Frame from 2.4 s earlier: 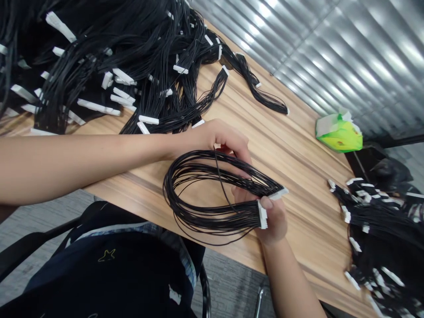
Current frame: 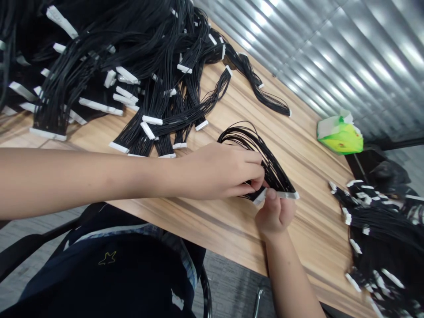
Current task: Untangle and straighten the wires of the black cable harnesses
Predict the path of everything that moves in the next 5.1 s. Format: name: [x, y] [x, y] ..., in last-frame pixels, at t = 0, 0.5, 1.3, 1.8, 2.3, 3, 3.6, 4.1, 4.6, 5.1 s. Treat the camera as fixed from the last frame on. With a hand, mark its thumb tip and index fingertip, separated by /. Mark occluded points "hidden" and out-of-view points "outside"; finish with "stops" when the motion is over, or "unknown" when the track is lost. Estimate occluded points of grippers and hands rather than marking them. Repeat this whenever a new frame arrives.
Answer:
black wire harness with white connectors: [264, 159] [267, 168] [236, 200] [214, 195] [218, 191] [224, 189] [275, 166] [276, 160] [271, 162] [266, 164]
left hand: [258, 187]/[253, 186] [263, 171]/[229, 153] [244, 166]/[258, 178] [258, 171]/[261, 175] [250, 174]/[249, 177] [257, 185]/[260, 180] [258, 116]/[268, 123] [266, 187]/[266, 192] [261, 188]/[255, 189] [255, 185]/[250, 190]
right hand: [268, 190]/[250, 188] [288, 182]/[274, 191] [278, 205]/[269, 221] [271, 195]/[257, 214] unknown

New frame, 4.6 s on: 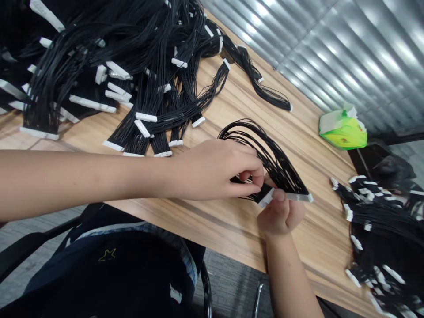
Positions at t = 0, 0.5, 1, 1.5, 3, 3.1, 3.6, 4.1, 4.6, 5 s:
black wire harness with white connectors: [268, 159] [263, 161] [260, 167] [234, 186] [228, 190] [230, 183] [224, 181] [217, 186] [211, 203] [212, 207]
left hand: [257, 186]/[251, 187] [251, 183]/[247, 188] [255, 187]/[230, 182] [241, 123]/[250, 131] [264, 168]/[265, 167] [258, 163]/[264, 165] [257, 169]/[258, 169] [254, 178]/[263, 178] [249, 192]/[262, 194] [249, 187]/[254, 189]
right hand: [275, 191]/[255, 189] [267, 186]/[248, 188] [269, 181]/[254, 194] [271, 199]/[255, 214] [272, 190]/[267, 210] [269, 186]/[267, 208] [260, 186]/[262, 209] [254, 190]/[247, 210] [249, 203]/[239, 210] [250, 201]/[246, 218]

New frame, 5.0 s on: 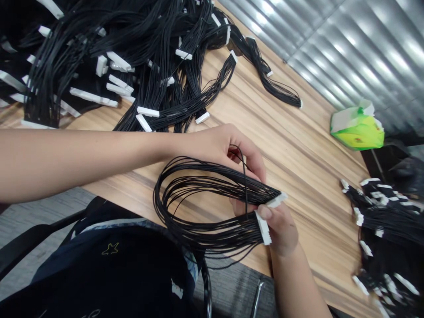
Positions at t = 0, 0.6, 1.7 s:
black wire harness with white connectors: [215, 208] [218, 202] [237, 195]
left hand: [256, 188]/[260, 190] [262, 205]/[261, 194] unknown
right hand: [256, 203]/[250, 219] [257, 202]/[244, 220] [269, 192]/[255, 198]

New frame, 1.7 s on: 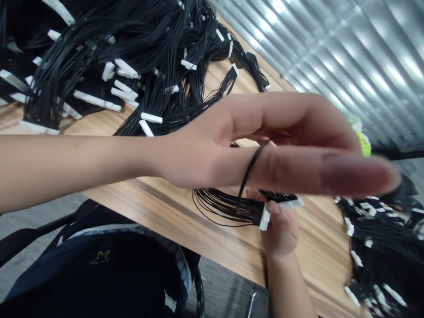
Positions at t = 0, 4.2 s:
black wire harness with white connectors: [238, 205] [280, 180]

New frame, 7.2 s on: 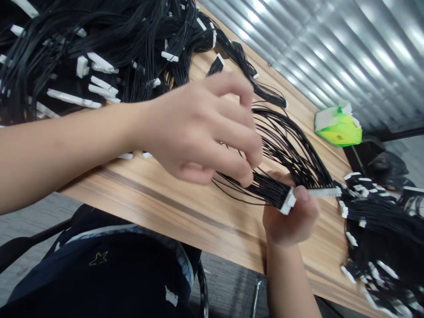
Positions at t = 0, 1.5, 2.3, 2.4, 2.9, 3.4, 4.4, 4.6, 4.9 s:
black wire harness with white connectors: [278, 159] [248, 164] [253, 167] [253, 165] [239, 182] [225, 166] [209, 219] [209, 210] [206, 200]
left hand: [246, 178]/[240, 173] [243, 190]/[225, 194] [236, 176]/[237, 184] [237, 174]/[237, 183] [249, 182]/[220, 171] [229, 118]/[230, 125] [257, 188]/[261, 188] [264, 179]/[257, 176] [247, 182]/[257, 180]
right hand: [301, 186]/[284, 192] [253, 186]/[234, 189] [250, 183]/[238, 197] [251, 183]/[237, 195] [257, 181]/[244, 199] [253, 177]/[240, 194] [255, 201]/[246, 215] [255, 194]/[251, 212] [246, 194]/[235, 214]

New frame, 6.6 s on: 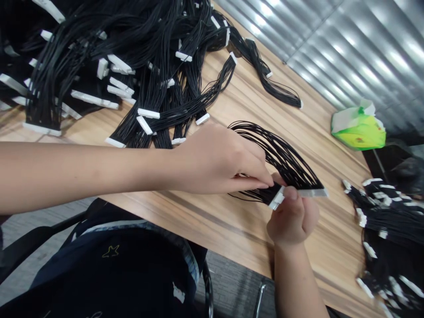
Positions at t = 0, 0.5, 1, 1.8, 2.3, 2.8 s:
black wire harness with white connectors: [275, 163] [268, 163] [235, 169] [236, 196] [232, 200] [248, 181]
left hand: [267, 181]/[268, 187] [258, 186]/[235, 180] [259, 100]/[245, 90] [247, 147]/[240, 142] [268, 171]/[278, 176] [274, 138]/[284, 152]
right hand: [286, 189]/[262, 184] [270, 190]/[248, 190] [268, 188]/[252, 204] [281, 203]/[259, 211] [275, 198]/[269, 218] [290, 191]/[278, 209]

